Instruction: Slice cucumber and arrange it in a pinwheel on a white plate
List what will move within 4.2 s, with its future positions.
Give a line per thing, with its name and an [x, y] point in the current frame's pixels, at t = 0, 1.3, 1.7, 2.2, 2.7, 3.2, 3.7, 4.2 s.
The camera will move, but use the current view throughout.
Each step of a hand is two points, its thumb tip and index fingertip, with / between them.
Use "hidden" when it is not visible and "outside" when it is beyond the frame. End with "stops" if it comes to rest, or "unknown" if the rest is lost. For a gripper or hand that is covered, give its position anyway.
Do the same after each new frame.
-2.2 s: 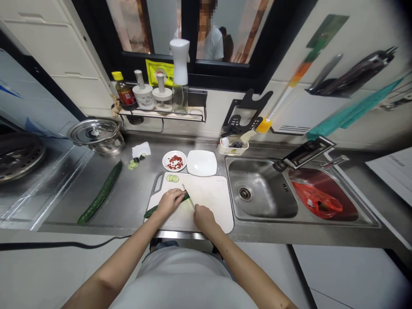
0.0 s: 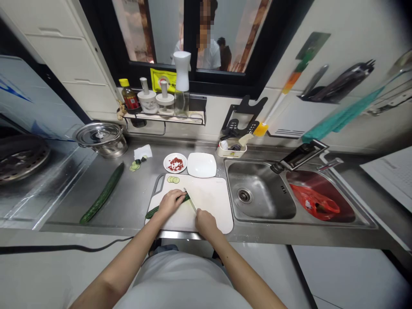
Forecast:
kitchen knife: [192, 203] [193, 202] [193, 201] [194, 205] [197, 204] [202, 203] [204, 201] [207, 205]
left hand: [184, 196]/[187, 195] [184, 196]/[187, 195] [185, 196]/[187, 195] [184, 196]/[187, 195] [184, 196]/[187, 195] [183, 197]/[185, 193] [179, 191]/[180, 189] [193, 192]/[195, 190]
right hand: [200, 215]/[197, 215] [201, 212]/[198, 212] [201, 212]/[199, 213] [202, 216]/[201, 216] [205, 215]/[203, 217] [209, 212]/[207, 209] [211, 212]/[210, 200] [215, 215]/[212, 203]

